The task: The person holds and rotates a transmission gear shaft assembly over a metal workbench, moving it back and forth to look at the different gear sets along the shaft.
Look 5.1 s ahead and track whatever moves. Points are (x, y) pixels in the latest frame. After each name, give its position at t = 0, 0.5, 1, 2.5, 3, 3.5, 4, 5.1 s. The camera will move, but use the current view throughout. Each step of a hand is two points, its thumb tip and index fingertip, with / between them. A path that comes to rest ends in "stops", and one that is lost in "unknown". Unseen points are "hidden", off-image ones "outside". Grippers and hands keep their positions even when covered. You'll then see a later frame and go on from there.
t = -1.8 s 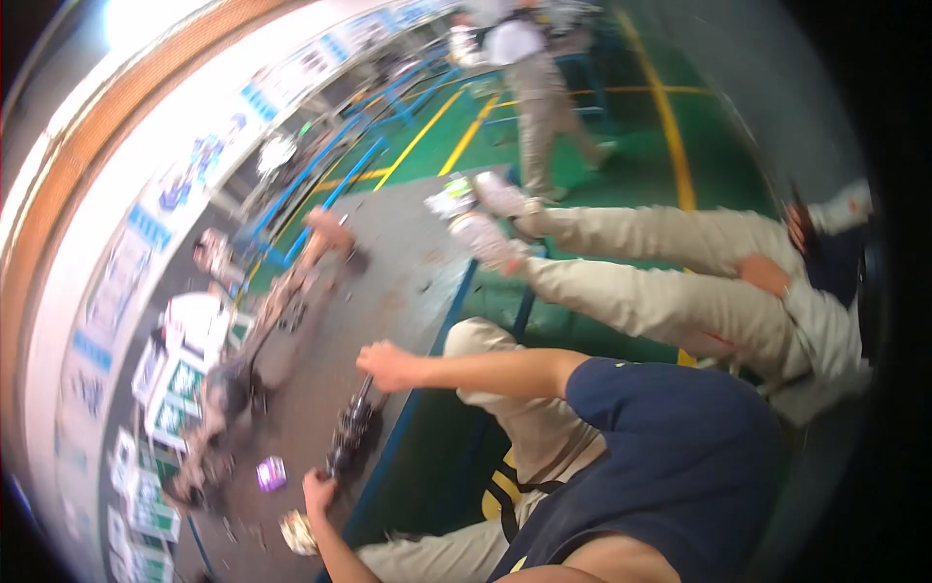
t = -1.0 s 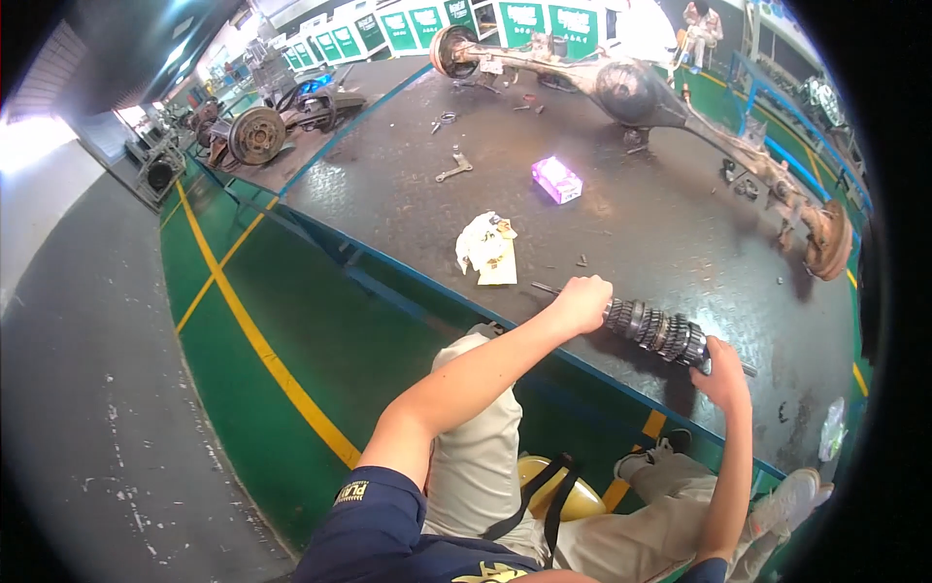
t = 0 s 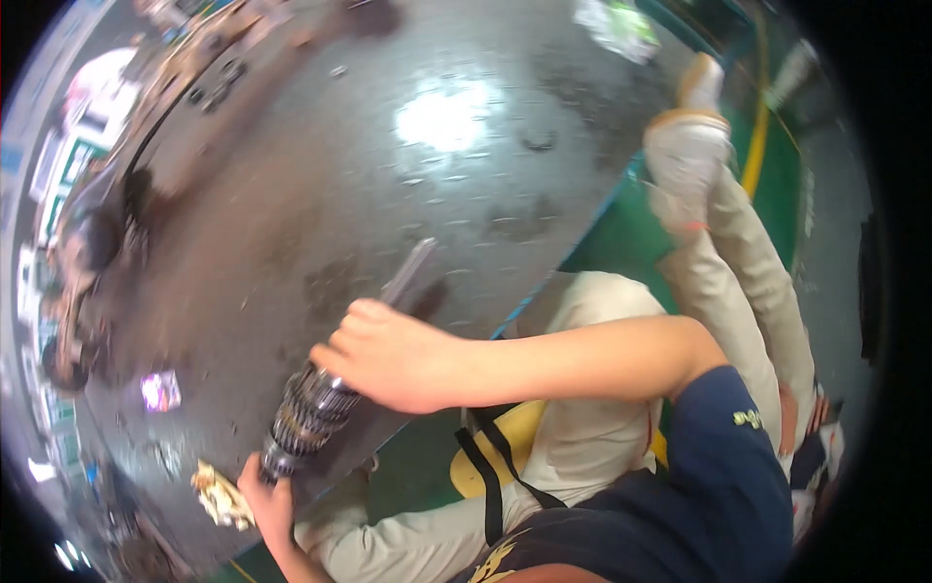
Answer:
steel transmission gear shaft assembly: (310, 410) (309, 396) (304, 359) (309, 398) (313, 393) (311, 395) (310, 402) (305, 395)
left hand: (284, 479)/(268, 459) (276, 453)/(266, 434) (265, 434)/(259, 418) (281, 454)/(272, 441) (282, 455)/(275, 437) (281, 457)/(272, 443) (280, 467)/(268, 448) (284, 457)/(265, 442)
right hand: (362, 375)/(337, 355) (364, 373)/(337, 350) (342, 371)/(320, 339) (384, 332)/(330, 313) (380, 313)/(339, 312) (368, 312)/(334, 309) (367, 333)/(330, 328) (370, 341)/(326, 329)

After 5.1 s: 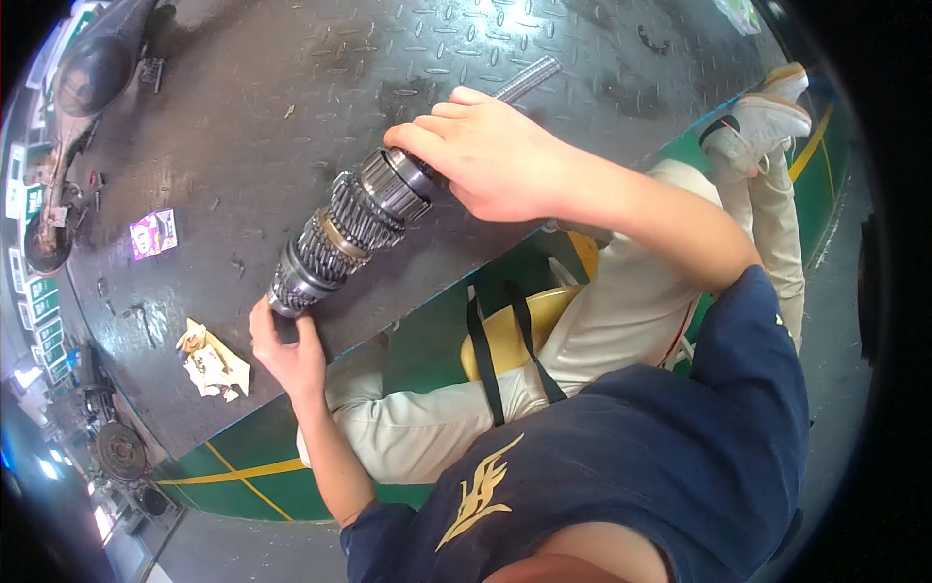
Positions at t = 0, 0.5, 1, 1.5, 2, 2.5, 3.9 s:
steel transmission gear shaft assembly: (347, 230) (345, 229) (347, 216) (349, 187) (338, 180) (323, 174) (331, 182)
left hand: (297, 313)/(275, 293) (301, 319)/(280, 289) (287, 283)/(278, 268) (280, 252)/(277, 235) (277, 242)/(266, 230) (279, 240)/(270, 224) (269, 262)/(260, 252)
right hand: (450, 170)/(404, 145) (451, 179)/(397, 139) (454, 176)/(415, 134) (450, 165)/(425, 127) (425, 146)/(412, 127) (405, 138)/(388, 112) (434, 149)/(417, 119)

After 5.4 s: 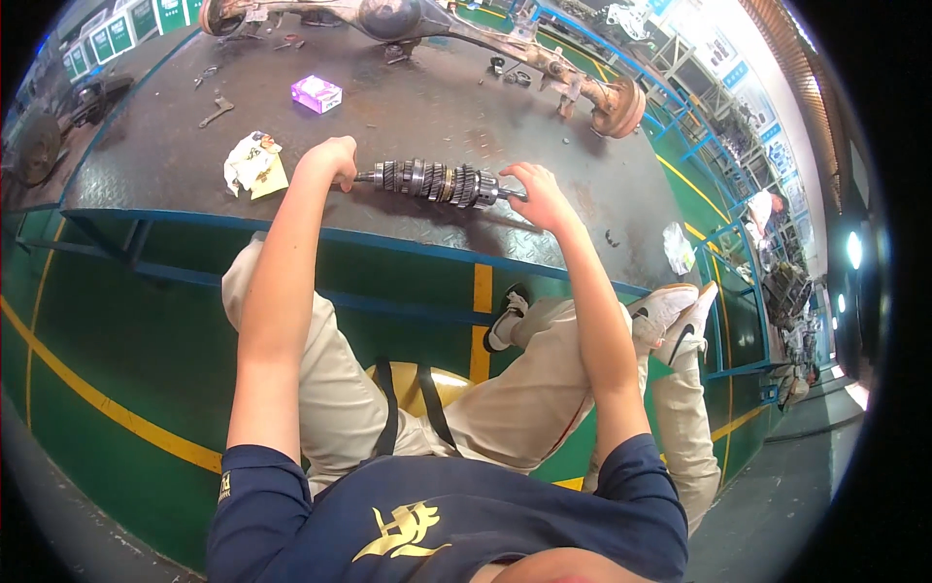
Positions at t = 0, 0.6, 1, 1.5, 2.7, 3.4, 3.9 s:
left hand: (341, 187)/(345, 172) (356, 179)/(365, 163) (365, 168)/(374, 153) (377, 172)/(380, 158) (400, 197)/(404, 164) stops
right hand: (514, 199)/(506, 172) (495, 207)/(497, 181) (496, 204)/(495, 179) (502, 198)/(495, 173) stops

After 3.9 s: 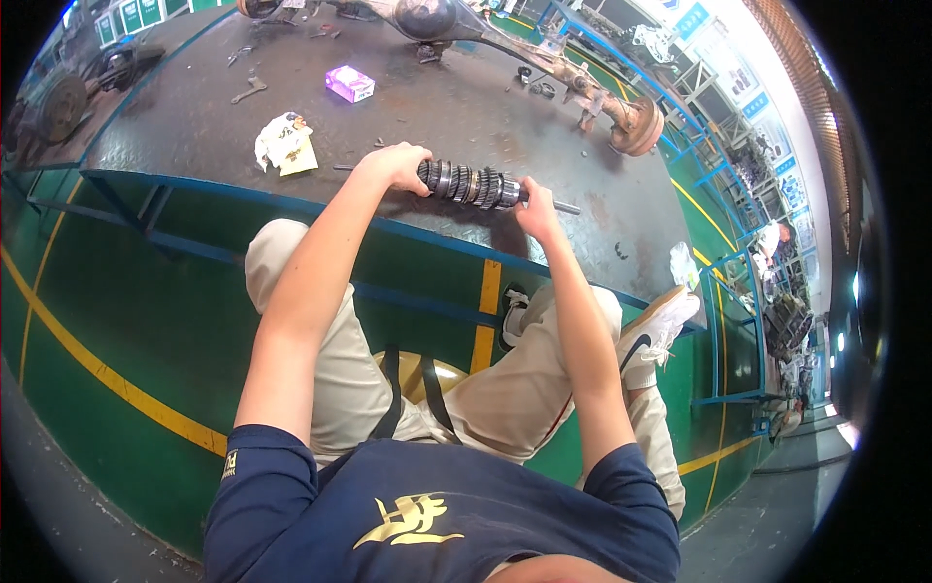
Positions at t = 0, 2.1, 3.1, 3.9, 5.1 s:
left hand: (423, 193)/(427, 165) (415, 193)/(419, 166) (418, 188)/(419, 157) (411, 187)/(420, 159) (403, 184)/(416, 150)
right hand: (520, 201)/(514, 180) (507, 216)/(511, 184) (546, 217)/(550, 206) (508, 209)/(511, 200) (496, 216)/(508, 197)

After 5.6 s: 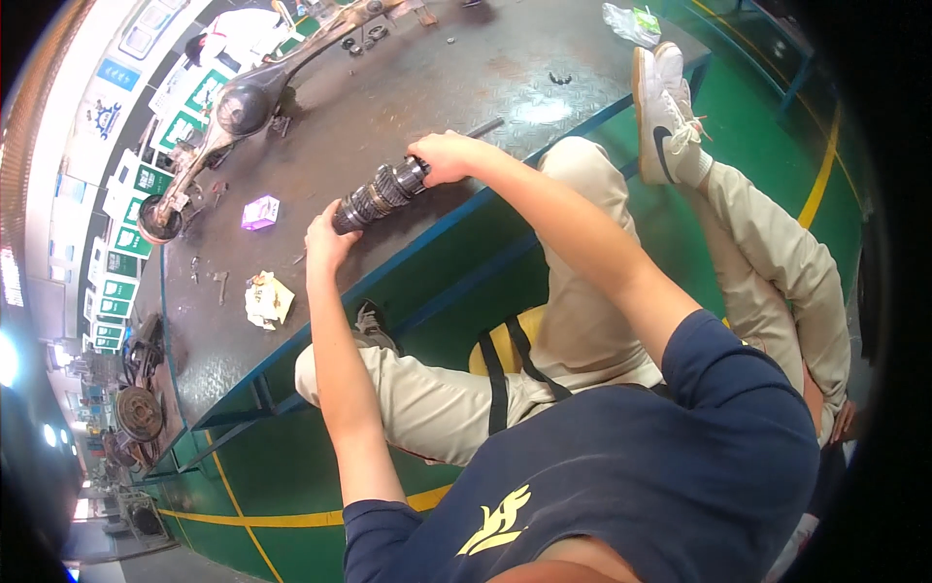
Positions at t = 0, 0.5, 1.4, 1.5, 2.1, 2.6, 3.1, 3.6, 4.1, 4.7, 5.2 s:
steel transmission gear shaft assembly: (379, 194) (393, 186) (393, 184) (388, 185) (394, 189) (390, 184) (393, 185) (395, 183) (389, 185) (390, 192) (390, 194)
left hand: (355, 233)/(337, 200) (366, 228)/(344, 198) (347, 238)/(337, 194) (339, 237)/(331, 196) (342, 227)/(339, 216) (341, 226)/(339, 217) (341, 228)/(339, 220) (348, 230)/(348, 221) (345, 236)/(347, 227) (342, 246)/(346, 238) (341, 248)/(345, 241)
right hand: (429, 181)/(417, 163) (445, 175)/(422, 142) (445, 171)/(423, 139) (442, 169)/(419, 138) (444, 173)/(426, 148) (441, 170)/(416, 144) (438, 167)/(417, 140) (450, 154)/(426, 135) (443, 158)/(420, 140) (453, 162)/(425, 143) (449, 168)/(421, 144)

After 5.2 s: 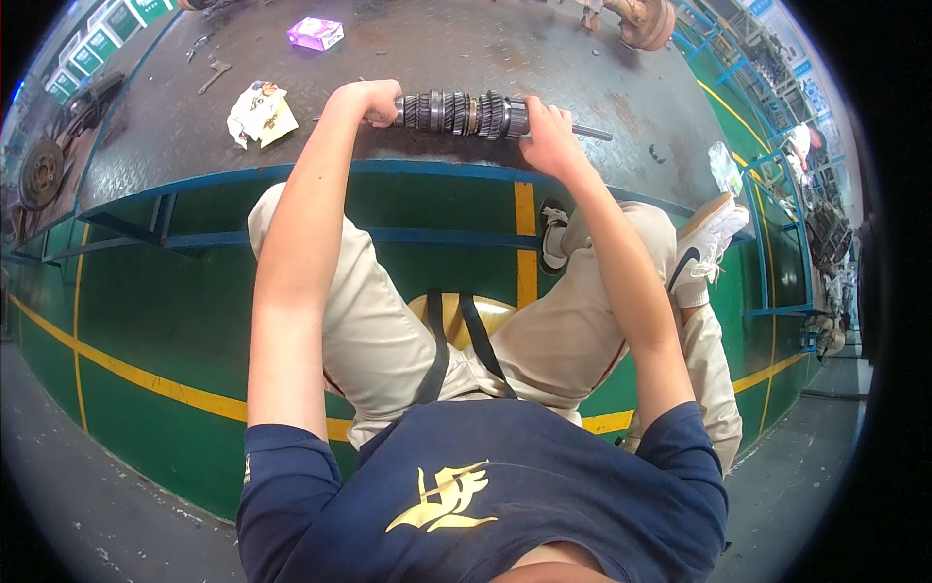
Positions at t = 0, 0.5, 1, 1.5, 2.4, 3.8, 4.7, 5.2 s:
right hand: (530, 138)/(525, 101) (529, 140)/(523, 96) (525, 140)/(521, 97) (527, 137)/(522, 96) (528, 137)/(522, 96) (529, 131)/(520, 102) (532, 130)/(528, 120) (528, 135)/(523, 123)

